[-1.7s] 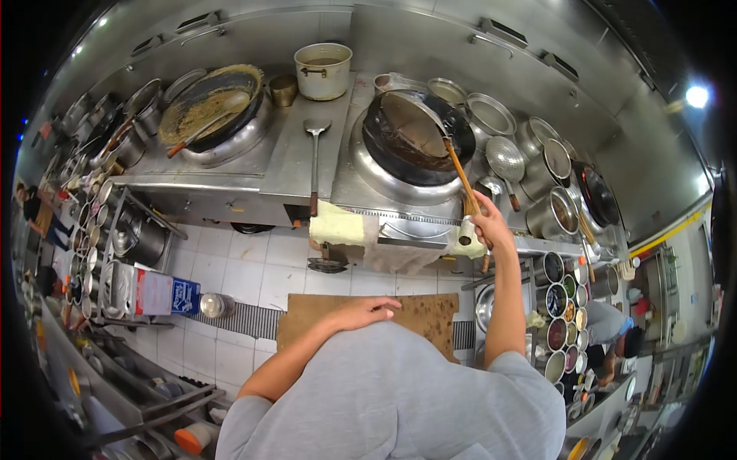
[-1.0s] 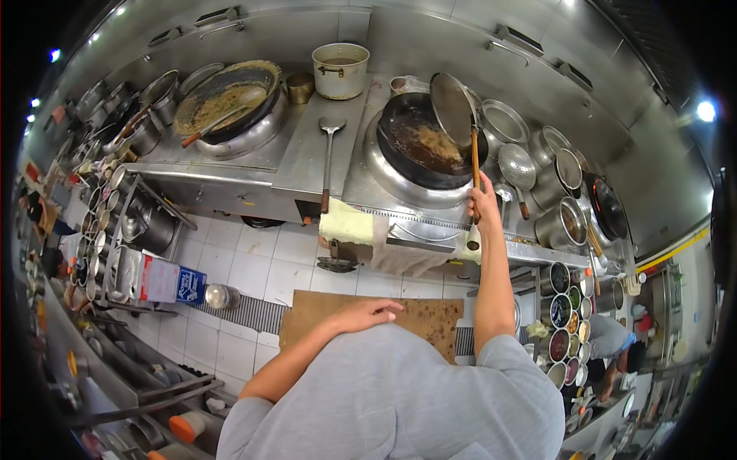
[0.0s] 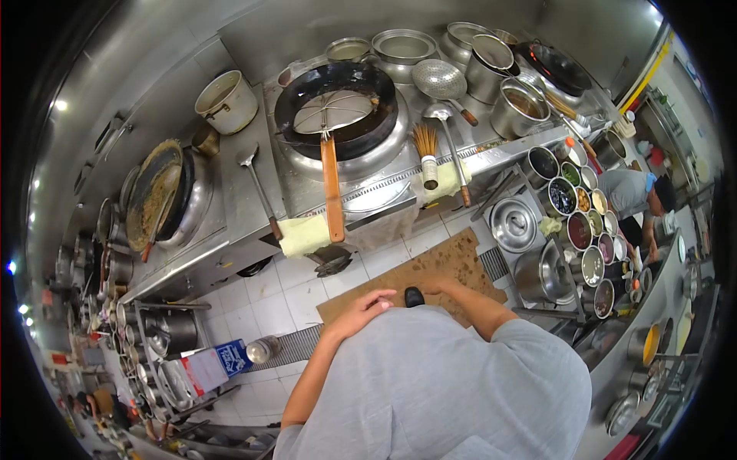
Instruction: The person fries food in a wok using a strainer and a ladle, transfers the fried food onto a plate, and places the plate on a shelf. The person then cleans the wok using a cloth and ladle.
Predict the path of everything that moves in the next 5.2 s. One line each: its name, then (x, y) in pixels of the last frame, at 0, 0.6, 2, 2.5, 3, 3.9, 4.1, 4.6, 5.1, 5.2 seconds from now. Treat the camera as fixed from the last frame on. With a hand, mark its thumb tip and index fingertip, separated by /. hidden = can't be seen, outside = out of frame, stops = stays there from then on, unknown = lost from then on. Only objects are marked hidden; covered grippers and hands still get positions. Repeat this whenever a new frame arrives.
left hand: (388, 302)/(394, 290) (411, 278)/(413, 270) (421, 276)/(425, 270) (457, 342)/(463, 337) (487, 383)/(491, 377) (541, 429)/(536, 428) (555, 425)/(550, 426) (582, 401)/(584, 410) (598, 396)/(604, 397) (598, 396)/(604, 397)
right hand: (419, 290)/(416, 283) (455, 245)/(455, 225) (462, 265)/(459, 252) (536, 423)/(547, 431) (526, 435)/(533, 442) outside outside outside stops

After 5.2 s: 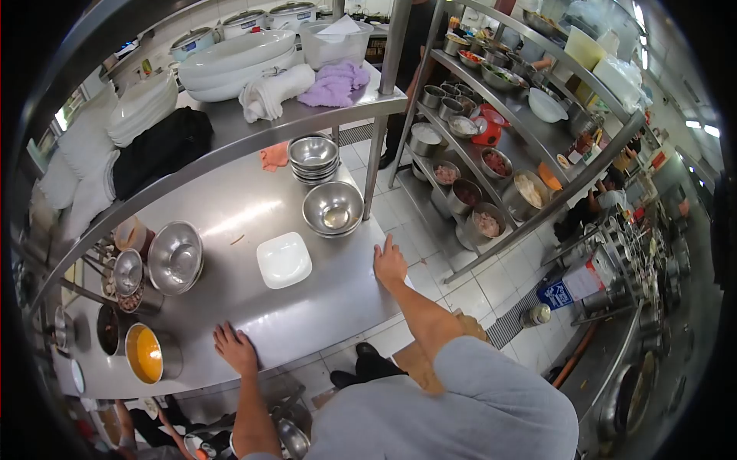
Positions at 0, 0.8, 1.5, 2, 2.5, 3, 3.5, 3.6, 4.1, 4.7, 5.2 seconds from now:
right hand: (377, 246)/(392, 234) (378, 245)/(394, 231) (374, 245)/(391, 232) (370, 249)/(379, 233) (362, 256)/(367, 237) (361, 253)/(366, 233) (363, 253)/(368, 232) (364, 253)/(369, 232) (364, 254)/(369, 233) (364, 254)/(370, 238) (366, 254)/(371, 242)

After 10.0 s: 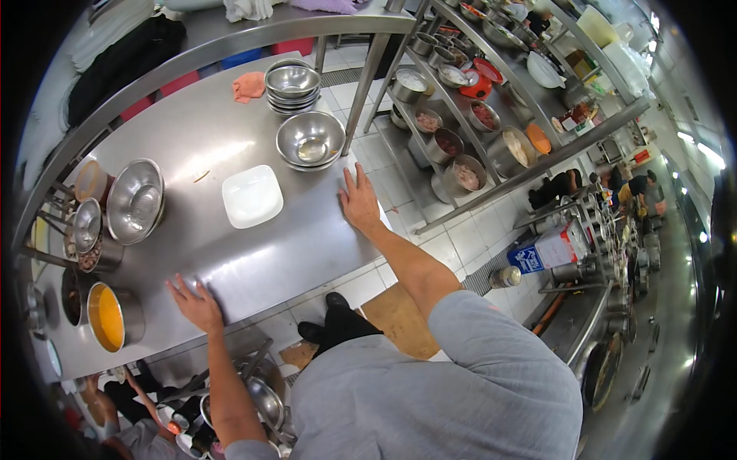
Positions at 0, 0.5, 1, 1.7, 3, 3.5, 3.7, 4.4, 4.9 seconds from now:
left hand: (196, 281)/(177, 272) (207, 286)/(188, 278) (275, 342)/(241, 333) (390, 449)/(373, 456) (497, 449)/(499, 444) (503, 459)/(505, 454) (509, 457)/(511, 453) (524, 441)/(533, 449) outside
right hand: (343, 188)/(348, 167) (340, 190)/(341, 178) (285, 285)/(269, 272) (338, 364)/(331, 363) (406, 449)/(407, 442) outside outside outside outside

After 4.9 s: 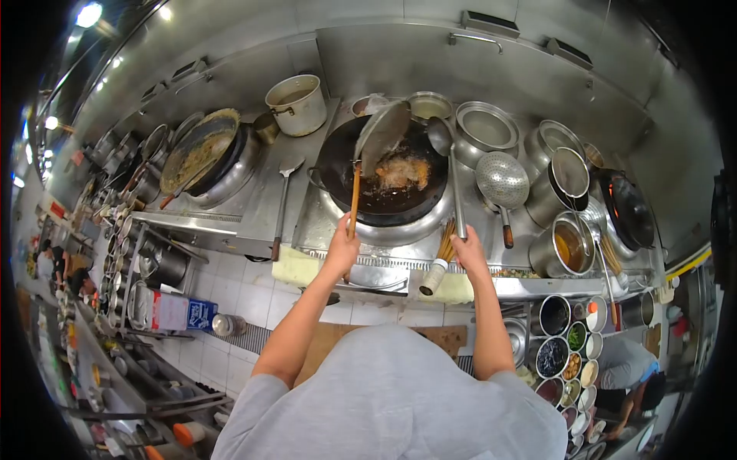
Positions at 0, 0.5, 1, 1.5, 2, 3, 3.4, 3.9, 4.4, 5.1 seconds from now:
mesh strainer with wooden handle: (380, 138) (366, 154) (382, 178) (387, 165) (399, 166) (385, 168) (390, 178) (397, 179) (385, 175) (377, 175)
long steel ladle: (454, 184) (429, 193) (434, 204) (442, 157) (446, 159) (415, 170) (440, 170) (439, 190) (425, 160) (438, 127)
golden fried chicken pieces: (402, 172) (396, 181) (395, 182) (367, 160) (370, 157) (373, 149) (391, 171) (402, 172) (382, 163) (347, 176)
left hand: (353, 238)/(348, 209) (365, 252)/(360, 226) (375, 237)/(385, 240) (346, 244)/(360, 238) (350, 257)/(364, 239) (351, 252)/(359, 235) (345, 251)/(363, 247) (355, 259)/(374, 255) (354, 261)/(362, 243) (339, 259)/(348, 238)
right hand: (452, 233)/(456, 225) (433, 242)/(438, 234) (433, 258)/(440, 243) (452, 226)/(457, 204) (451, 233)/(459, 211) (429, 246)/(442, 217) (445, 240)/(453, 218) (450, 259)/(463, 231) (445, 240)/(453, 211) (451, 202)/(454, 177)

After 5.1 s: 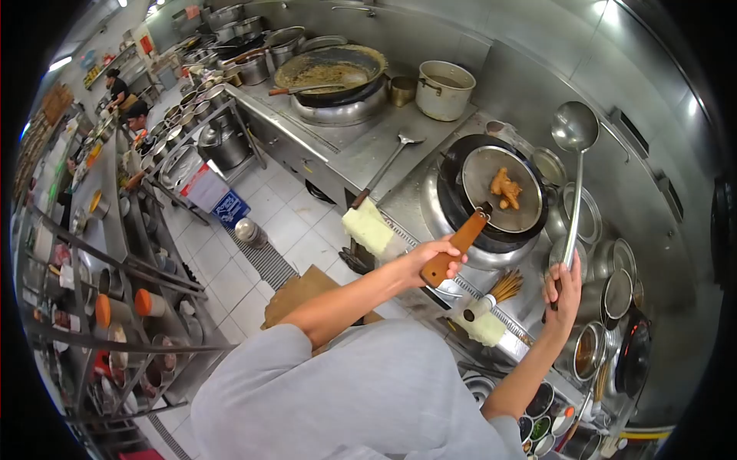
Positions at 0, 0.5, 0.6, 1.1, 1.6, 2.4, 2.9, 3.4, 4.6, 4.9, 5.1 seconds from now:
mesh strainer with wooden handle: (497, 198) (484, 216) (478, 221) (466, 233) (474, 220) (476, 218) (484, 213) (516, 204) (554, 208) (569, 216) (570, 235)
long steel ladle: (577, 198) (516, 146) (480, 124) (390, 101) (410, 92) (432, 90) (409, 86) (523, 135) (544, 277) (548, 284) (557, 302)
golden fried chicken pieces: (504, 189) (483, 210) (479, 220) (466, 234) (474, 207) (482, 205) (488, 204) (512, 201) (559, 227) (569, 239) (577, 265)
left hand: (457, 249)/(467, 236) (452, 264)/(458, 253) (451, 267)/(455, 257) (452, 285)/(453, 271) (455, 282)/(460, 265) (462, 279)/(465, 260) (468, 277)/(472, 260) (474, 273)/(483, 255) (492, 259)/(502, 244) (488, 261)/(503, 236) (508, 257)/(519, 245)
right hand: (564, 262)/(571, 244) (515, 211)/(525, 188) (496, 186)/(501, 162) (420, 136)/(418, 116) (428, 135)/(432, 109) (437, 120)/(443, 114) (443, 132)/(442, 105) (518, 204)/(532, 183) (525, 312)/(525, 316) (536, 325)/(535, 313) (545, 338)/(544, 328)

